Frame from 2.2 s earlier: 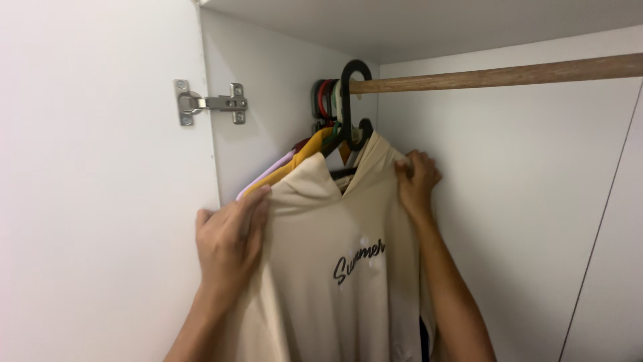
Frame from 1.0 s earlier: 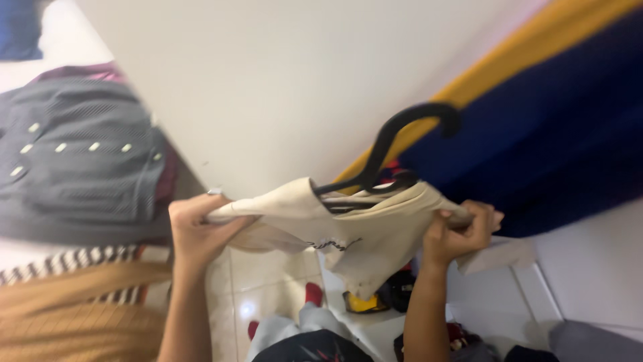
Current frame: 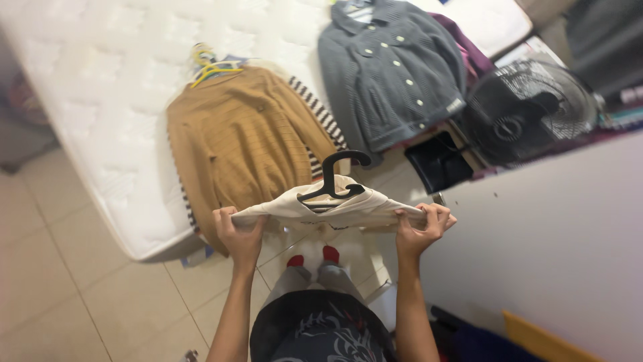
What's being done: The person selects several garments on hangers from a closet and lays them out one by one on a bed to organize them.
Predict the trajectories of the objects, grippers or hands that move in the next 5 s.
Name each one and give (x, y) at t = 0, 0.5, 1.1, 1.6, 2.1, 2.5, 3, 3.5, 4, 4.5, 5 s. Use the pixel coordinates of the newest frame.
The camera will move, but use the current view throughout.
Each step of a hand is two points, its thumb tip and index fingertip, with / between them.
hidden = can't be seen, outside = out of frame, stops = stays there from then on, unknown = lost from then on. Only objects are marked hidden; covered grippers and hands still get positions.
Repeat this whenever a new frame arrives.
beige Summer hoodie on black hanger: (332, 211) (323, 188) (260, 118) (247, 139) (248, 144) (246, 123) stops
left hand: (268, 212)/(240, 213) (268, 210)/(241, 222) (192, 97)/(165, 104) (211, 115)/(186, 104) (214, 121)/(190, 107) (240, 106)/(224, 90) (338, 146)/(339, 126) (433, 299)/(453, 292) outside outside unknown
right hand: (392, 205)/(412, 210) (371, 161)/(386, 155) (288, 48)/(306, 45) (259, 101)/(271, 81) (258, 114)/(269, 92) (265, 121)/(274, 98) (353, 166)/(372, 158) (436, 327)/(461, 344) outside outside outside

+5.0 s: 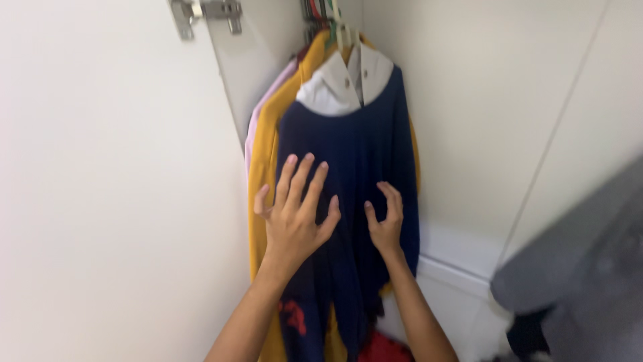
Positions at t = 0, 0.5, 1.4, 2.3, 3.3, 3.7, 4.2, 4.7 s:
navy sweatshirt with white hood on cream hanger: (347, 181) (347, 181) (330, 172) outside outside outside outside hidden
left hand: (333, 194)/(323, 163) (311, 107)/(311, 76) (310, 85)/(297, 78) outside unknown
right hand: (368, 201)/(379, 183) (399, 56)/(405, 38) (404, 44)/(411, 43) (296, 327)/(310, 323) outside outside outside unknown

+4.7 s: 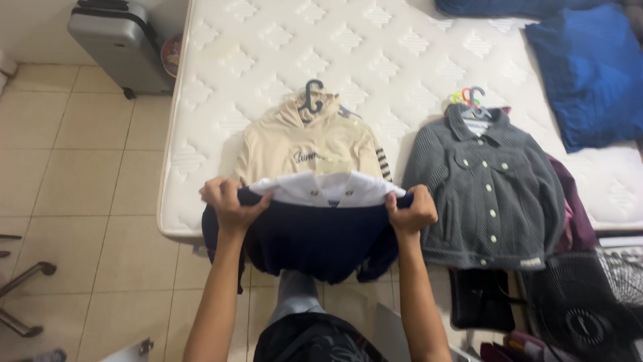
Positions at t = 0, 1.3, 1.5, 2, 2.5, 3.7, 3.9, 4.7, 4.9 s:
navy sweatshirt with white hood on cream hanger: (313, 231) (302, 147) (301, 151) (300, 139) (293, 199) stops
left hand: (273, 191)/(238, 189) (280, 121)/(267, 120) (281, 121)/(270, 121) (278, 118)/(260, 110) (341, 166)/(337, 149) outside outside unknown
right hand: (389, 189)/(410, 195) (343, 124)/(355, 127) (343, 128)/(355, 130) (342, 116)/(359, 111) (357, 182)/(373, 180) outside outside unknown

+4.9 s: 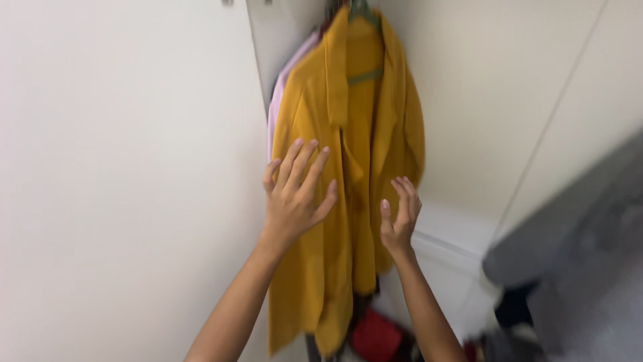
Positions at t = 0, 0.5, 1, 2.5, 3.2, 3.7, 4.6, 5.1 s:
mustard yellow jacket on green hanger: (347, 171) (347, 171) (325, 148) outside outside outside hidden hidden
left hand: (329, 179)/(323, 149) (338, 88)/(323, 63) (322, 68)/(309, 51) outside unknown
right hand: (386, 199)/(393, 182) (411, 66)/(409, 54) (397, 46)/(394, 33) (305, 339)/(310, 326) outside outside unknown

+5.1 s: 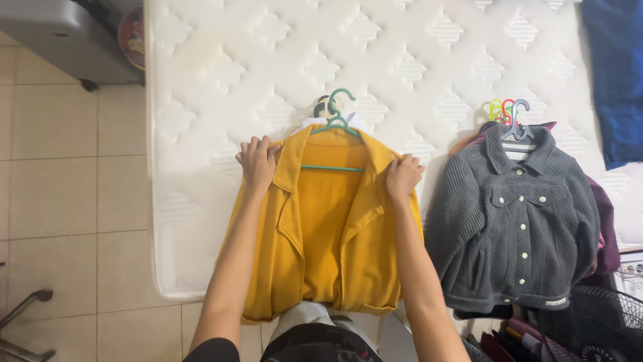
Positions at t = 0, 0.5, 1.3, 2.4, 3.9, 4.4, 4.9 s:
mustard yellow jacket on green hanger: (323, 226) (318, 224) (311, 217) stops
left hand: (276, 145)/(270, 143) (275, 157)/(269, 155) (304, 174)/(297, 163) outside outside outside unknown
right hand: (394, 157)/(403, 159) (359, 173)/(371, 150) (355, 180)/(367, 169) outside outside outside unknown

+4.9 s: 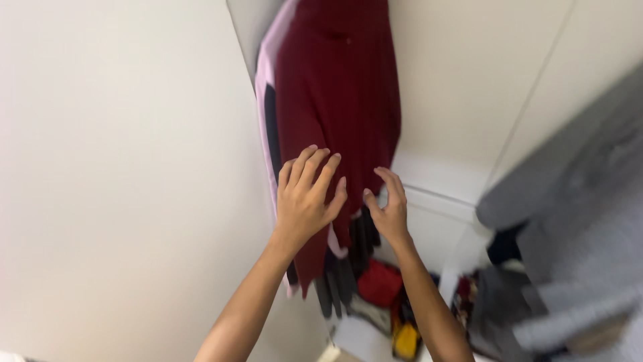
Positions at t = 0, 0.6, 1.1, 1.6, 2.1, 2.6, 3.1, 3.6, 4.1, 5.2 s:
maroon hoodie on black hanger: (337, 111) (337, 111) (333, 79) (349, 112) (287, 308) outside outside outside outside outside
left hand: (340, 179)/(335, 156) (311, 29)/(297, 4) outside (314, 41)/(293, 47) outside outside outside outside unknown
right hand: (368, 190)/(375, 170) (375, 18)/outside outside (393, 4)/(395, 0) (328, 221)/(337, 215) outside outside outside outside outside

